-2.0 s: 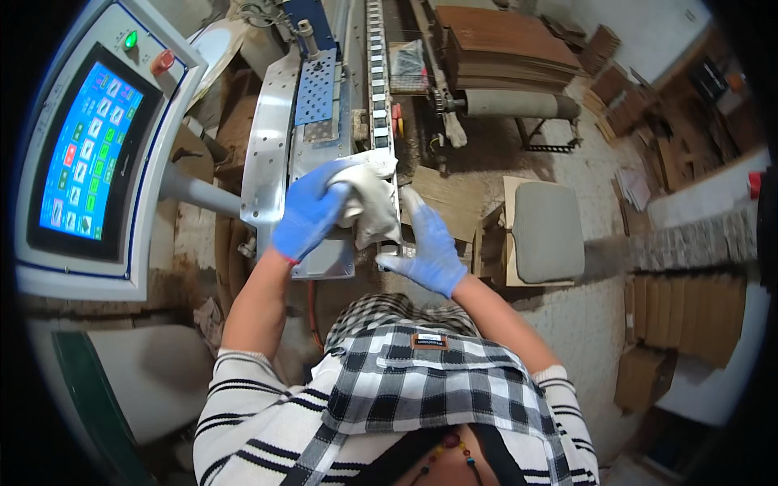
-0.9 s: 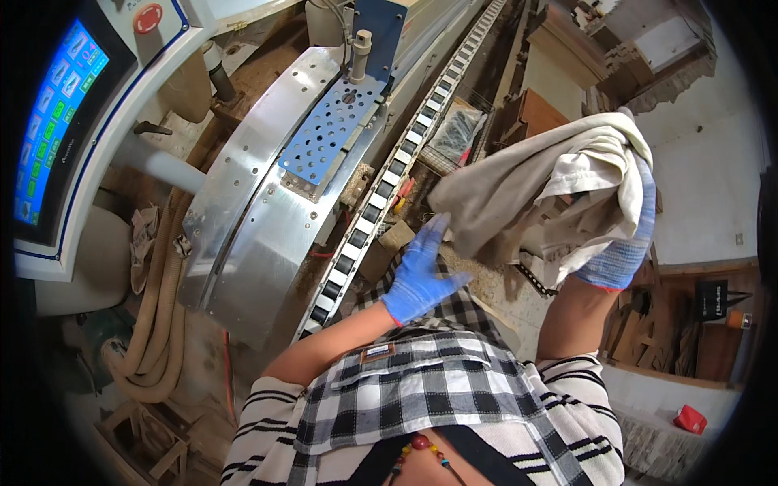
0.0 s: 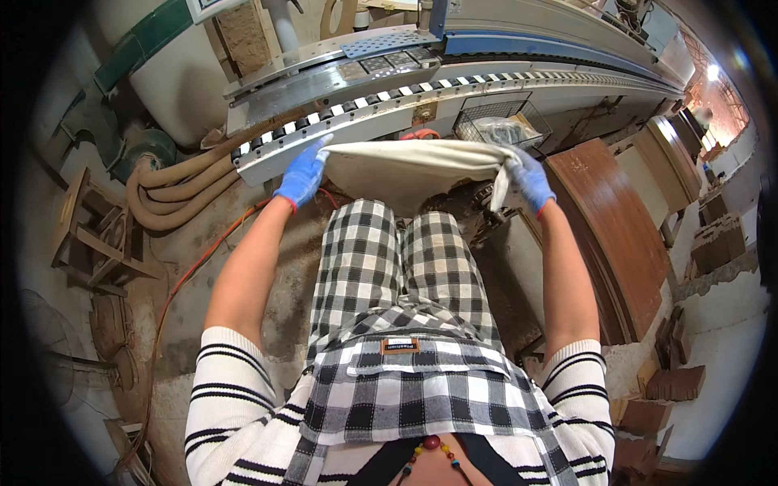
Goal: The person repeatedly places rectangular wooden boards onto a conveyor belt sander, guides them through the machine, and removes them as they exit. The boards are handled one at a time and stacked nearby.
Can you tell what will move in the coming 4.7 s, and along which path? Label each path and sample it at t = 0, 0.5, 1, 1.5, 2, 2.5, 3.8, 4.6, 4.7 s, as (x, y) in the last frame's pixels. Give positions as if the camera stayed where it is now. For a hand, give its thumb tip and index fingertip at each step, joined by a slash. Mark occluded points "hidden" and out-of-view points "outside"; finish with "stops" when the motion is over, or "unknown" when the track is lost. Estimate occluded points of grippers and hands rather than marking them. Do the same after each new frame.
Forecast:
off-white cloth: (413, 166) (415, 256) stops
brown wooden board: (602, 237) (602, 237) (613, 238) (613, 240) (597, 247) (426, 145) (403, 34) (468, 4) (468, 4)
left hand: (325, 155)/(331, 141) (333, 289)/(338, 267) (388, 246)/(390, 225) (384, 247)/(387, 229) (387, 235)/(388, 215) (332, 203)/(309, 157) (301, 113)/(279, 95) (297, 117)/(280, 101) (298, 117)/(281, 102)
right hand: (509, 163)/(503, 150) (534, 271)/(538, 248) (559, 184)/(558, 168) (620, 280)/(595, 276) (620, 302)/(611, 298) (493, 176)/(485, 174) (549, 177)/(554, 158) (616, 274)/(597, 272) (613, 274)/(598, 276)

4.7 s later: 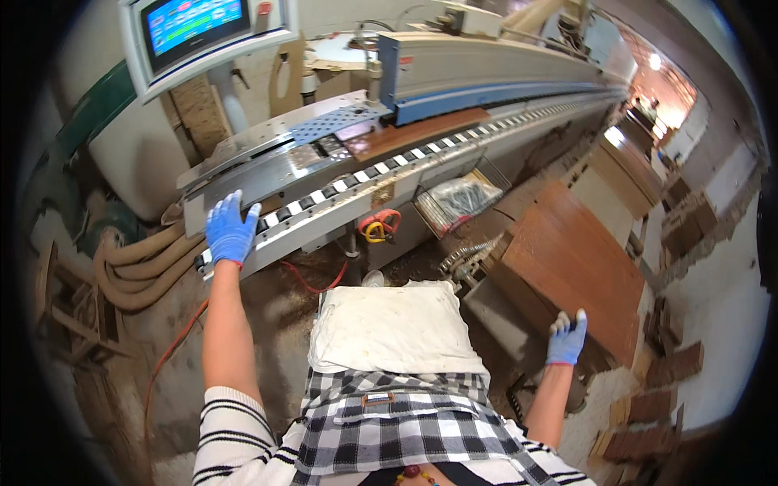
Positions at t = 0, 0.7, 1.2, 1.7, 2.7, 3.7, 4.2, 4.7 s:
brown wooden board: (569, 279) (452, 236) (241, 209) (233, 182) (246, 180) (329, 174) (508, 89) (508, 89)
brown wooden board: hidden (562, 288) (562, 288) (562, 288) (562, 288) (562, 288) (580, 279) (566, 282)
left hand: (255, 209)/(236, 193) (283, 244)/(260, 205) (230, 263)/(212, 240) (225, 230)/(207, 212) (205, 240)/(193, 223) (244, 216)/(229, 199) (255, 209)/(237, 192) (258, 210)/(241, 195)
right hand: (583, 311)/(568, 315) (515, 280)/(504, 274) (361, 217)/(349, 214) (413, 324)/(414, 305) (413, 328)/(414, 313) (460, 268)/(462, 250) (504, 257)/(501, 240) (586, 309)/(567, 309)

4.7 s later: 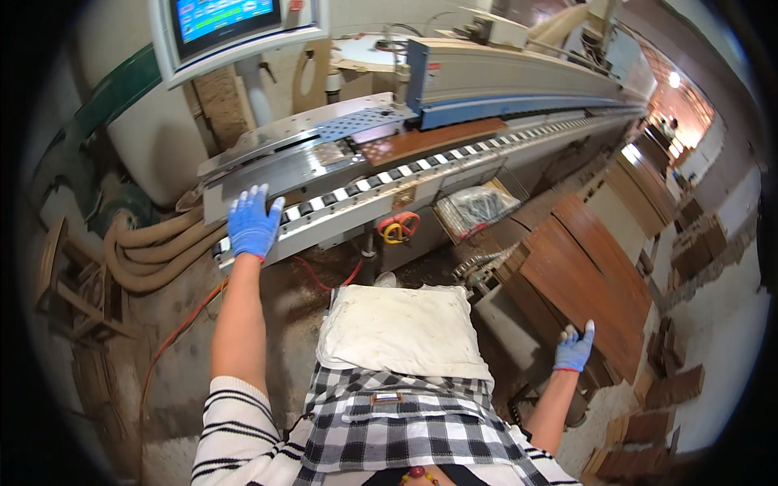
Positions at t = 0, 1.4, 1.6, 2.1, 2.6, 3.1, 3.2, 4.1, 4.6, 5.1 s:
brown wooden board: (577, 295) (261, 186) (265, 174) (274, 173) (272, 173) (275, 173) (287, 170) (373, 152) (509, 126) (509, 126)
left hand: (280, 202)/(263, 186) (244, 231)/(227, 212) (244, 217)/(228, 201) (244, 218)/(227, 202) (226, 227)/(211, 210) (222, 228)/(210, 211) unknown
right hand: (594, 324)/(576, 324) (394, 261)/(386, 250) (421, 309)/(422, 292) (430, 323)/(430, 311) (430, 323)/(430, 311) (431, 323)/(430, 312) (430, 323)/(430, 312) (518, 249)/(516, 233) (525, 255)/(523, 236) (505, 306)/(509, 296)

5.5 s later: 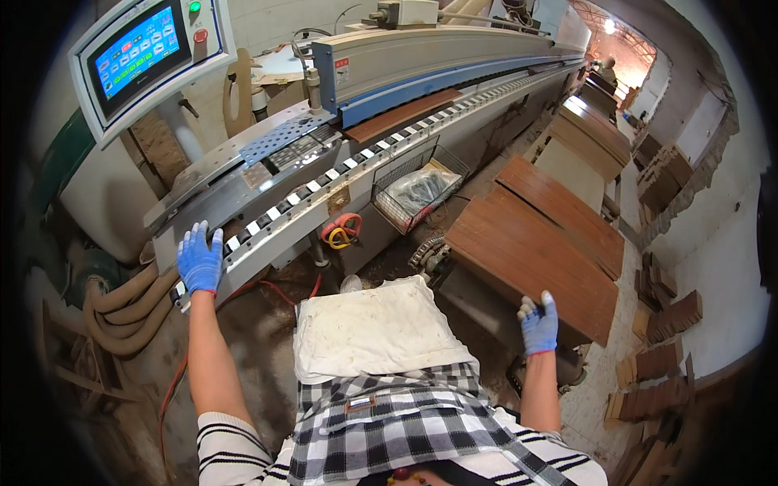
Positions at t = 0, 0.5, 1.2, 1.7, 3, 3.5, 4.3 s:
brown wooden board: (532, 264) (472, 251) (219, 217) hidden (207, 207) (228, 192) (362, 108)
left hand: (217, 233)/(202, 223) (228, 246)/(210, 224) (198, 274)/(179, 257) unknown
right hand: (552, 293)/(539, 294) (521, 288)/(510, 282) (342, 243)/(329, 237) (398, 319)/(395, 308) (396, 319)/(393, 309) (439, 258)/(437, 239) (490, 274)/(490, 263)

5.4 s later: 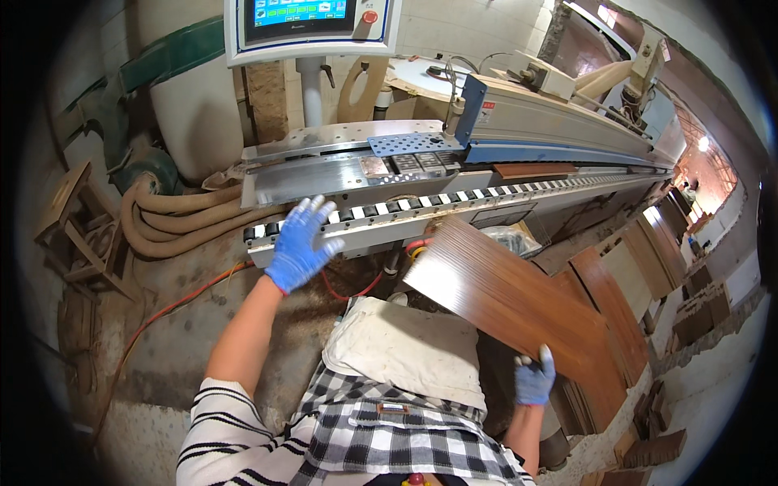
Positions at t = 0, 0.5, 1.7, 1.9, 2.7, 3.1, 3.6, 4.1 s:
brown wooden board: (511, 304) (356, 211) (346, 173) (346, 174) (363, 171) (404, 172) (591, 166) (591, 166)
left hand: (340, 243)/(328, 206) (286, 250)/(275, 222) (284, 209)/(268, 189) (269, 213)/(254, 192) (280, 210)/(269, 189) (323, 202)/(306, 178) stops
right hand: (545, 348)/(540, 341) (422, 245)/(410, 240) (445, 352)/(451, 335) (445, 352)/(451, 336) (472, 336)/(477, 320) (526, 299)/(529, 281) (521, 339)/(523, 330) (572, 373)/(556, 373)

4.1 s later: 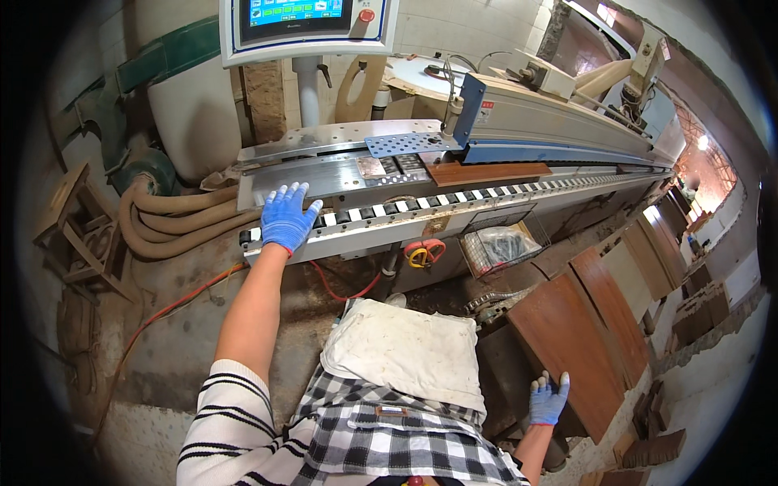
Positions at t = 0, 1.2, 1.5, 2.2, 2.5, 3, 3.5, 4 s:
brown wooden board: (569, 350) (347, 202) (338, 176) (340, 177) (340, 177) (338, 179) (358, 175) (408, 175)
left hand: (317, 204)/(303, 184) (276, 239)/(265, 210) (278, 211)/(263, 190) unknown
right hand: (572, 375)/(556, 375) (430, 257)/(412, 247) (444, 333)/(449, 314) (444, 351)/(452, 333) (444, 351)/(452, 333) (444, 351)/(452, 334) (485, 327)/(492, 312) (531, 305)/(532, 288)

